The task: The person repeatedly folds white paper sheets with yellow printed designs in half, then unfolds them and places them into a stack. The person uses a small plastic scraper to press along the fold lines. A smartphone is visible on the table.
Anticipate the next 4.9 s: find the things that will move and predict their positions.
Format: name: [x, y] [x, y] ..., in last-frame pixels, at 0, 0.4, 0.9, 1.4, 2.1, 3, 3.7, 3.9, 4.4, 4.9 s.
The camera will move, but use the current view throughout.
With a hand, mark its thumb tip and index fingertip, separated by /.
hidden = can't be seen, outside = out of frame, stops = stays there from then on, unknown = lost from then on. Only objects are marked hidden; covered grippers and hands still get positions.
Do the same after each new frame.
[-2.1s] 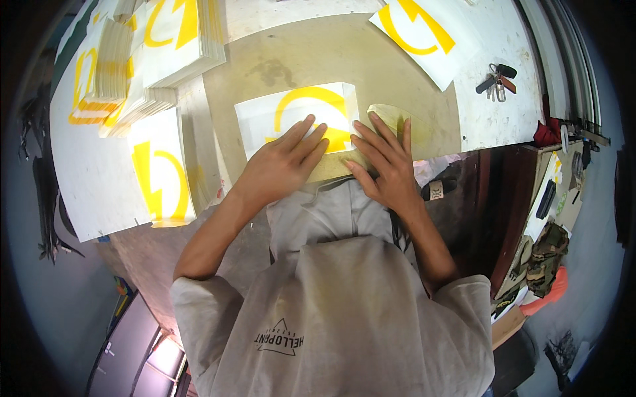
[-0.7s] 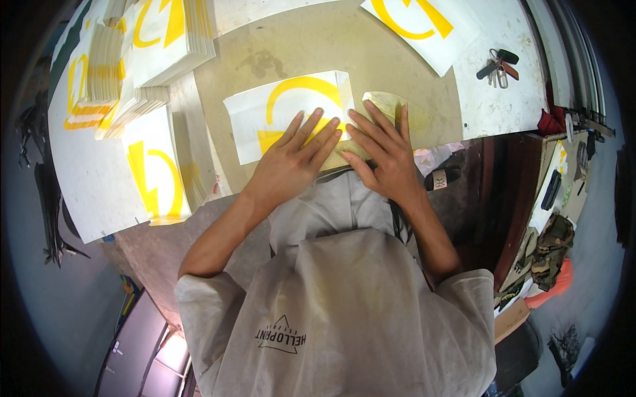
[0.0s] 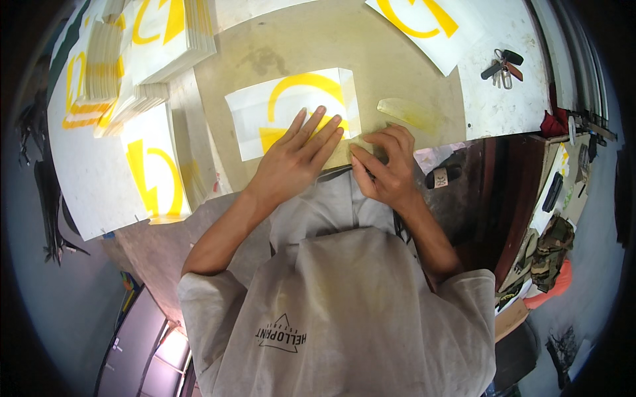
left hand: [317, 154]/[340, 129] [319, 154]/[340, 130] [317, 157]/[340, 133] [317, 157]/[342, 133] [317, 159]/[341, 133] [322, 167]/[334, 138] [311, 178]/[298, 146] [313, 176]/[297, 148] [308, 148]/[299, 141] [303, 156]/[324, 126]
right hand: [357, 158]/[353, 145] [353, 158]/[349, 142] [352, 159]/[350, 143] [352, 158]/[349, 143] [356, 155]/[350, 140] [352, 152]/[353, 143] [341, 144]/[356, 146] [340, 143]/[355, 146] [339, 142]/[338, 128] [339, 141]/[331, 128]

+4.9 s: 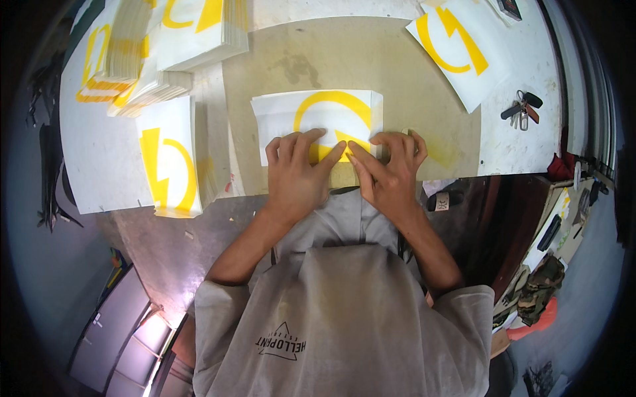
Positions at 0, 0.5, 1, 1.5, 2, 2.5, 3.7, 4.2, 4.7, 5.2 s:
white paper sheet with yellow logo: [318, 125] [319, 128] [320, 125] [318, 124] [319, 124] [317, 128] [343, 134] [333, 123] [330, 114] [326, 97]
translucent yellow plastic scraper: [433, 151] [433, 151] [433, 151] [433, 151] [433, 151] [433, 151] [353, 202] [399, 161] [400, 163] [415, 148]
left hand: [320, 168]/[345, 143] [276, 161]/[286, 145] [264, 162]/[273, 144] [329, 163]/[331, 132] [332, 147]/[329, 113] [309, 143]/[275, 95] [346, 169]/[366, 147] [338, 173]/[352, 133] [338, 154]/[349, 119] [355, 154]/[348, 147]
right hand: [358, 160]/[353, 147] [365, 161]/[364, 149] [317, 155]/[313, 144] [376, 154]/[376, 137] [346, 139]/[345, 111] [346, 141]/[348, 114] [376, 215]/[365, 203] [406, 170]/[407, 152] [410, 170]/[416, 155] [452, 98]/[456, 88]

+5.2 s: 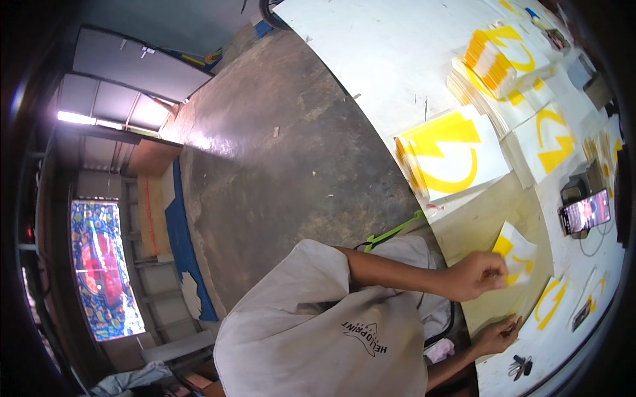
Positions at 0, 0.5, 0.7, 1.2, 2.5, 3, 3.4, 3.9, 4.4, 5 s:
white paper sheet with yellow logo: [515, 255] [456, 146] [451, 142] [462, 144] stops
white paper sheet with yellow logo: [553, 302] [553, 302] [553, 302] [551, 308] [492, 277] [490, 277] [496, 279] [503, 261] [511, 261] [496, 263]
translucent yellow plastic scraper: [494, 318] [505, 320] [503, 326] [513, 324] stops
left hand: [495, 290]/[496, 283] [413, 156]/[428, 157] [397, 171]/[410, 165] [466, 271]/[481, 257] [475, 232]/[473, 240] [479, 223]/[482, 219] [494, 238]/[491, 249] [482, 245]/[495, 220] [470, 268]/[488, 267] [443, 276]/[470, 264]
right hand: [514, 320]/[519, 318] [498, 330]/[505, 329] [505, 330]/[514, 333] [520, 321]/[528, 316] [487, 312]/[489, 286] [499, 300]/[498, 276] [509, 309]/[506, 283] [493, 290]/[507, 288] [489, 299]/[502, 303] [450, 285]/[467, 280]

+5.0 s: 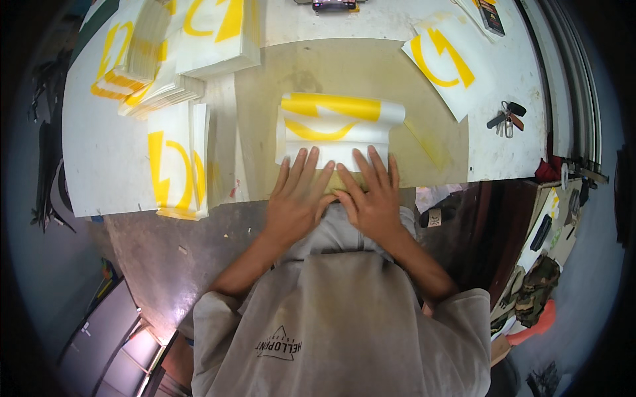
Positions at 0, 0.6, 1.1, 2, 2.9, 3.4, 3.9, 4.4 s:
white paper sheet with yellow logo: [336, 132] [349, 125] [347, 117] [350, 117] [342, 120] [335, 124] stops
left hand: [329, 196]/[328, 162] [351, 198]/[344, 163] [357, 203]/[346, 163] [324, 170]/[310, 91] [319, 183]/[292, 86] [318, 165]/[311, 125] [316, 151]/[315, 128] [313, 174]/[319, 151]
right hand: [344, 191]/[347, 169] [325, 164]/[318, 142] [318, 122]/[317, 86] [318, 119]/[322, 76] [375, 188]/[389, 152] [374, 151]/[366, 128] [373, 144]/[369, 130] [372, 169]/[368, 154]

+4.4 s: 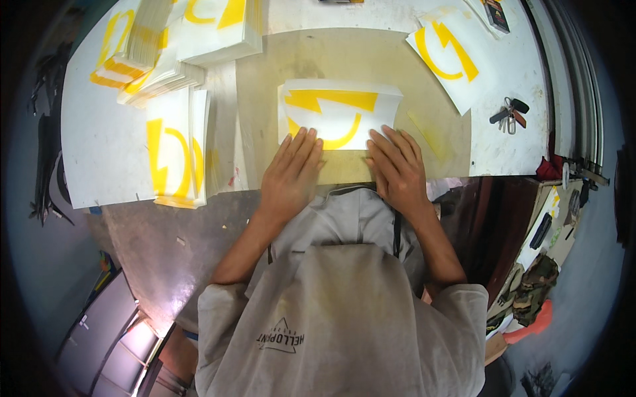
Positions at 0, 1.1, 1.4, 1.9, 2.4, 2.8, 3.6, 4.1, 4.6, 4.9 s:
translucent yellow plastic scraper: [428, 135] [428, 135] [428, 135] [428, 135] [428, 135] [428, 135] [429, 135] [437, 143] [339, 106] [358, 141]
left hand: [314, 163]/[320, 140] [315, 160]/[317, 138] [314, 158]/[317, 137] [332, 143]/[341, 127] [286, 146]/[294, 123] [350, 168]/[351, 144] [346, 146]/[322, 100] [348, 145]/[318, 101] [350, 146]/[316, 103] [350, 147]/[321, 102]
right hand: [373, 160]/[370, 144] [368, 155]/[371, 143] [368, 154]/[370, 143] [360, 145]/[354, 134] [394, 147]/[389, 133] [349, 112]/[339, 87] [433, 143]/[453, 129] [432, 152]/[453, 156] [353, 126]/[355, 113] [390, 151]/[395, 147]

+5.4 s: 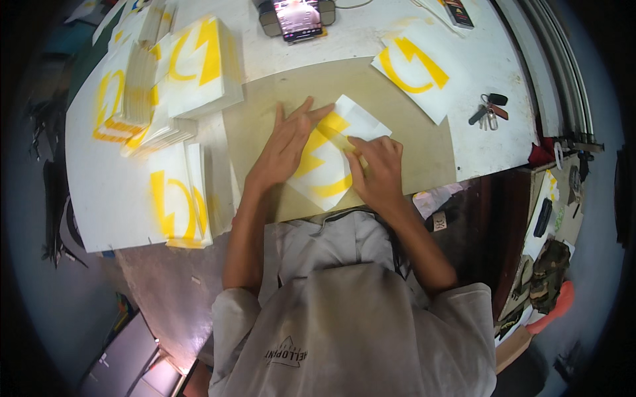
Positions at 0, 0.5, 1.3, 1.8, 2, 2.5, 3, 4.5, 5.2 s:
white paper sheet with yellow logo: [336, 152] [340, 155] [330, 156] [320, 139] [323, 148] [149, 185] [178, 201] stops
white paper sheet with yellow logo: [417, 71] [417, 71] [417, 71] [417, 71] [417, 71] [421, 65] [352, 120] [328, 171] [316, 138]
translucent yellow plastic scraper: [338, 138] [336, 214] [372, 183] [394, 177] [420, 148] [421, 149] [421, 149] [421, 149] hidden
left hand: [320, 122]/[329, 111] [329, 154]/[333, 128] [324, 196]/[326, 159] [327, 184]/[324, 148] [340, 200]/[340, 177] [175, 245]/[175, 233] [260, 196]/[262, 160] [282, 171]/[295, 181] [293, 171]/[265, 147]
right hand: [350, 154]/[349, 140] [355, 233]/[349, 222] [382, 189]/[382, 176] [400, 190]/[406, 176] [427, 160]/[439, 142] [424, 99]/[427, 88] [390, 168]/[382, 162] [369, 151]/[356, 152] [359, 148]/[368, 122]

